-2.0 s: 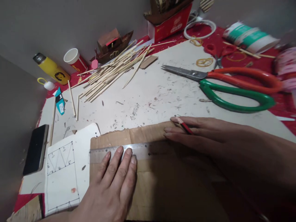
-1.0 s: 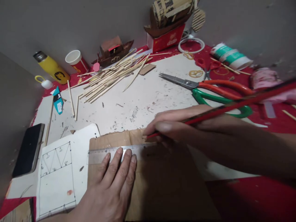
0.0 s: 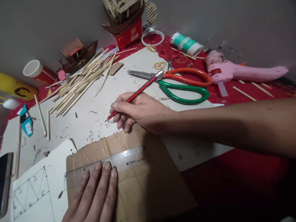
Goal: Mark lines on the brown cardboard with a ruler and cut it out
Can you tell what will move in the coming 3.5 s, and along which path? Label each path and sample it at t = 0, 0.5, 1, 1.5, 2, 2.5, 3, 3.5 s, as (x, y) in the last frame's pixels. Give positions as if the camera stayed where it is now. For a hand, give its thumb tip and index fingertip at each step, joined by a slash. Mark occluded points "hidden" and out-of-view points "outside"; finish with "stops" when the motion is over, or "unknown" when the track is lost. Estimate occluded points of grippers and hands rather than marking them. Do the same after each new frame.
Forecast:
red pencil: (135, 96) (133, 97) (135, 98) (136, 100) (115, 125) (102, 117) (110, 103) (111, 106)
right hand: (113, 108)/(114, 115) (111, 109)/(114, 116) (111, 111)/(111, 119) (111, 114)/(111, 121) (97, 153)/(95, 157) (88, 140)/(88, 142) (90, 121)/(90, 124) (97, 131)/(95, 130)

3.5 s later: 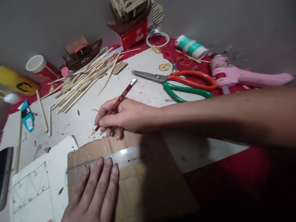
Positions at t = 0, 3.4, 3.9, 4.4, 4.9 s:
red pencil: (116, 105) hidden (117, 128) (127, 132) (140, 121)

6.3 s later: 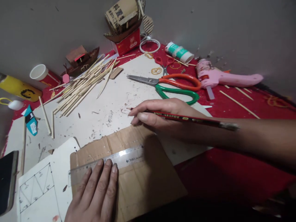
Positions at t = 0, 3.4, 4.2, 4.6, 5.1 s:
red pencil: (180, 118) (155, 177) (166, 172) (135, 195) (136, 197)
clear plastic ruler: (108, 163) (60, 221) (131, 192) (120, 211) (122, 204)
brown cardboard sheet: (127, 173) (127, 173) (127, 173) (123, 178) (124, 178)
left hand: (121, 207)/(116, 170) (64, 206)/(74, 209) (61, 181)/(65, 180) (80, 168)/(79, 163) (83, 169)/(82, 167)
right hand: (137, 117)/(130, 120) (124, 156)/(121, 153) (114, 185)/(122, 165) (104, 207)/(100, 159) (104, 202)/(107, 153)

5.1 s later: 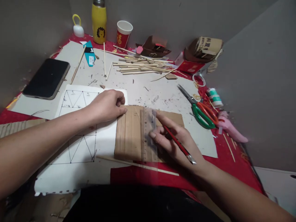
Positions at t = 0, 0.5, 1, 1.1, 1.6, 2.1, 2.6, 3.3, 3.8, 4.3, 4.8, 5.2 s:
red pencil: (175, 139) (173, 143) (171, 142) (171, 142) (182, 148) (177, 141) (175, 140) (168, 140) (168, 144) (170, 147) (171, 147) (175, 144)
clear plastic ruler: (150, 143) (146, 151) (145, 149) (145, 149) (148, 150) (142, 152) (146, 153) (143, 153) (142, 152) (142, 150) (147, 141) (152, 137)
brown cardboard sheet: (147, 135) (144, 135) (143, 135) (143, 135) (143, 139) (143, 139) (145, 136) (145, 136) (146, 135) (148, 134) (161, 133) (164, 129)
left hand: (124, 110)/(123, 108) (123, 112)/(123, 110) (124, 112)/(122, 111) (123, 112)/(122, 110) (136, 107)/(136, 106) (138, 110)/(142, 112) (124, 106)/(125, 105) (128, 106)/(125, 105) (128, 111)/(129, 98) (130, 113)/(130, 110) (146, 111)/(152, 100) (146, 110)/(150, 103)
right hand: (148, 132)/(150, 112) (144, 136)/(147, 114) (141, 136)/(147, 114) (141, 136)/(147, 114) (145, 136)/(147, 115) (143, 132)/(144, 111) (145, 128)/(146, 110) (142, 130)/(144, 112) (142, 131)/(144, 113) (145, 129)/(147, 110) (152, 129)/(154, 105) (158, 126)/(158, 103)

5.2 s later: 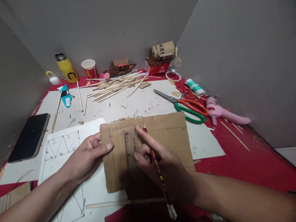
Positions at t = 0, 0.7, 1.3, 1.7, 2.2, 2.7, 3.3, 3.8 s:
red pencil: (158, 171) (165, 172) (163, 166) (161, 166) (161, 167) (159, 168) (156, 169) (189, 152)
clear plastic ruler: (134, 170) (136, 178) (137, 177) (135, 178) (135, 178) (134, 180) (131, 177) (142, 165)
brown cardboard sheet: (147, 153) (140, 156) (129, 161) (128, 162) (127, 163) (126, 164) (135, 163) (138, 159)
left hand: (117, 145)/(123, 132) (117, 140)/(122, 136) (115, 140)/(118, 142) (115, 142)/(118, 143) (114, 141)/(119, 144) (115, 142)/(119, 144) (117, 151)/(121, 138) (119, 150)/(121, 138)
right hand: (137, 154)/(132, 127) (135, 155)/(132, 127) (133, 154)/(133, 127) (132, 154)/(132, 127) (132, 155)/(131, 128) (131, 156)/(130, 128) (131, 156)/(128, 128) (147, 139)/(149, 111)

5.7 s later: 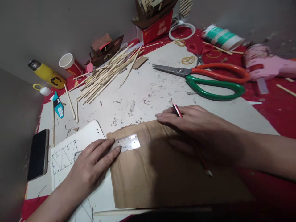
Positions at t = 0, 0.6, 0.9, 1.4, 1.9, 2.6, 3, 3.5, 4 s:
red pencil: (191, 138) (190, 116) (190, 106) (193, 125) (196, 118) stops
clear plastic ruler: (113, 147) (119, 151) (121, 147) (119, 148) (115, 147) stops
brown cardboard sheet: (169, 165) (182, 160) (189, 157) stops
left hand: (106, 160)/(119, 148) (109, 163)/(124, 151) (111, 156)/(127, 146) (112, 156)/(129, 144) (118, 164)/(135, 147) (146, 195)/(139, 153) (145, 193)/(139, 153) stops

